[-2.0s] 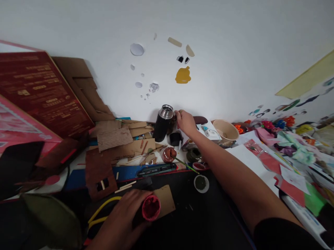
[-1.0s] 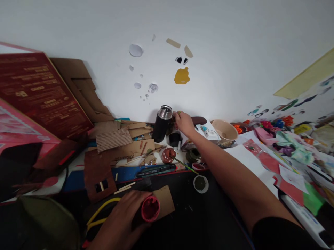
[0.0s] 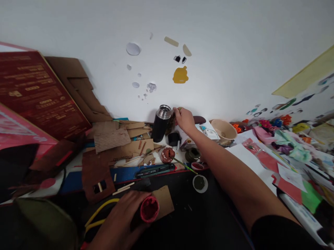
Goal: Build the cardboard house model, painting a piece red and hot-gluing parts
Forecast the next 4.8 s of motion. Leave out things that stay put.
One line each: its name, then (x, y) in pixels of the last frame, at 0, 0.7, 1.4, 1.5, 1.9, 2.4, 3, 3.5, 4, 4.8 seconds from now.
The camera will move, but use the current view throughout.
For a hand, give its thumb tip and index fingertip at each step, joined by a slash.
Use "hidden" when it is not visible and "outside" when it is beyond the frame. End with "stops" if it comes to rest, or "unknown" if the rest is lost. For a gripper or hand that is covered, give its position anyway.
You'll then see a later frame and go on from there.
green-handled paintbrush: hidden (173, 115) (177, 119) (180, 121) (182, 122) (178, 121) (178, 122) stops
right hand: (173, 109)/(173, 117) (174, 110)/(173, 119) (184, 111)/(178, 118) (183, 112)/(178, 119) (186, 112)/(180, 120) (182, 121)/(177, 122) (182, 121)/(177, 122) (184, 120)/(180, 128) (182, 122)/(180, 128) (182, 124)/(178, 126)

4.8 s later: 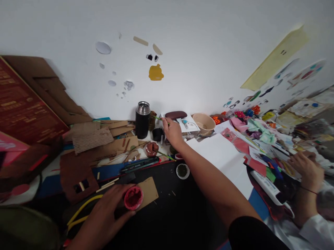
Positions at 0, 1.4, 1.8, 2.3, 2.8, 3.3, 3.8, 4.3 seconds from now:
small red paint jar: (133, 198) (123, 189) (122, 190) (125, 190) (122, 194) (120, 190) stops
green-handled paintbrush: (161, 119) (146, 181) (143, 180) (149, 185) (149, 186) stops
left hand: (130, 206)/(132, 187) (122, 194)/(121, 180) (119, 194)/(120, 181) (121, 194)/(124, 181) (126, 198)/(120, 182) (127, 199)/(116, 181) (125, 195)/(117, 179) (124, 195)/(119, 181)
right hand: (163, 118)/(161, 121) (172, 157)/(165, 170) (142, 172)/(138, 186) (144, 180)/(145, 191) (149, 172)/(147, 188) (149, 175)/(145, 192) (146, 183)/(143, 200) (145, 178)/(145, 196)

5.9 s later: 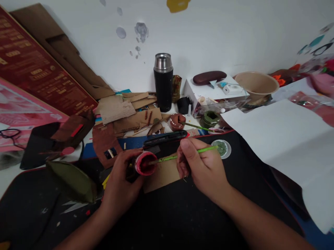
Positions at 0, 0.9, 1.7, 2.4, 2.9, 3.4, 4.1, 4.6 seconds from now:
small red paint jar: (146, 164) (145, 162) (143, 159) (141, 158) (137, 155) (141, 157) (147, 161) (142, 157)
green-handled paintbrush: (181, 156) (179, 152) (176, 147) (178, 142) (178, 144) (172, 151) (181, 145) (178, 145)
left hand: (146, 168)/(142, 154) (150, 170)/(141, 152) (147, 168)/(137, 151) (145, 165)/(136, 150) (142, 161)/(132, 147) (145, 165)/(136, 148) (151, 172)/(145, 152) (147, 168)/(140, 149)
right hand: (179, 140)/(177, 162) (176, 143)/(175, 157) (185, 129)/(184, 148) (189, 124)/(184, 139) (186, 130)/(181, 144) (178, 141)/(174, 155) (187, 130)/(181, 143) (184, 133)/(178, 145)

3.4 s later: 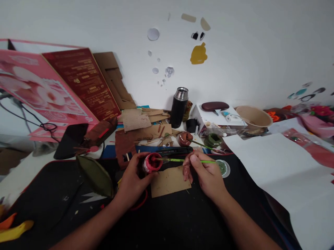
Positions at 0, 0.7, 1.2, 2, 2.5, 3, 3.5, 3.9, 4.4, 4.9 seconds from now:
small red paint jar: (153, 163) (158, 168) (155, 164) (153, 163) (155, 164) (156, 166) (155, 166) (156, 166) (153, 162) (146, 145)
green-handled paintbrush: (184, 160) (191, 157) (189, 157) (181, 161) (183, 167) (186, 168) (186, 167) (184, 169) (188, 164) (196, 159)
left hand: (156, 171)/(149, 155) (161, 177)/(157, 160) (159, 173)/(153, 156) (157, 171)/(150, 154) (155, 170)/(152, 155) (157, 172)/(154, 157) (158, 172)/(154, 157) (157, 172)/(156, 158) (154, 168)/(151, 154) (151, 152)/(146, 142)
right hand: (190, 154)/(184, 164) (197, 146)/(190, 156) (195, 148)/(188, 157) (186, 156)/(180, 163) (188, 159)/(182, 171) (186, 161)/(180, 175) (184, 161)/(179, 174) (181, 163)/(176, 176) (197, 153)/(187, 164) (212, 144)/(199, 155)

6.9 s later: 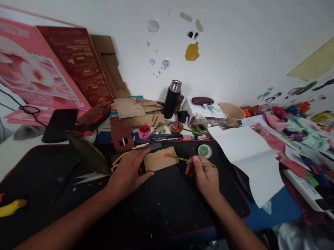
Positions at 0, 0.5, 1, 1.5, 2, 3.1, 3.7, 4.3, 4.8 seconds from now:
green-handled paintbrush: (189, 161) (183, 161) (177, 165) (183, 158) (190, 166) (198, 167) (195, 161) (183, 156) (195, 153)
right hand: (192, 156)/(186, 166) (185, 158)/(179, 166) (180, 164)/(174, 174) (185, 155)/(178, 164) (194, 162)/(187, 172) (202, 161)/(195, 172) (200, 155)/(193, 166) (184, 152)/(178, 161) (197, 148)/(191, 157)

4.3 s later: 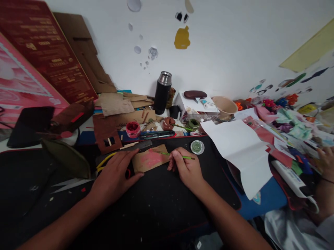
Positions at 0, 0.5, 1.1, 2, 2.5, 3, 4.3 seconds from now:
green-handled paintbrush: (173, 155) (186, 151) (184, 151) (190, 159) (191, 160) (187, 171) (192, 162)
right hand: (174, 150)/(169, 160) (189, 146)/(183, 155) (186, 145)/(180, 155) (189, 154)/(184, 165) (191, 155)/(187, 168) (190, 164)/(187, 181) (194, 154)/(189, 168)

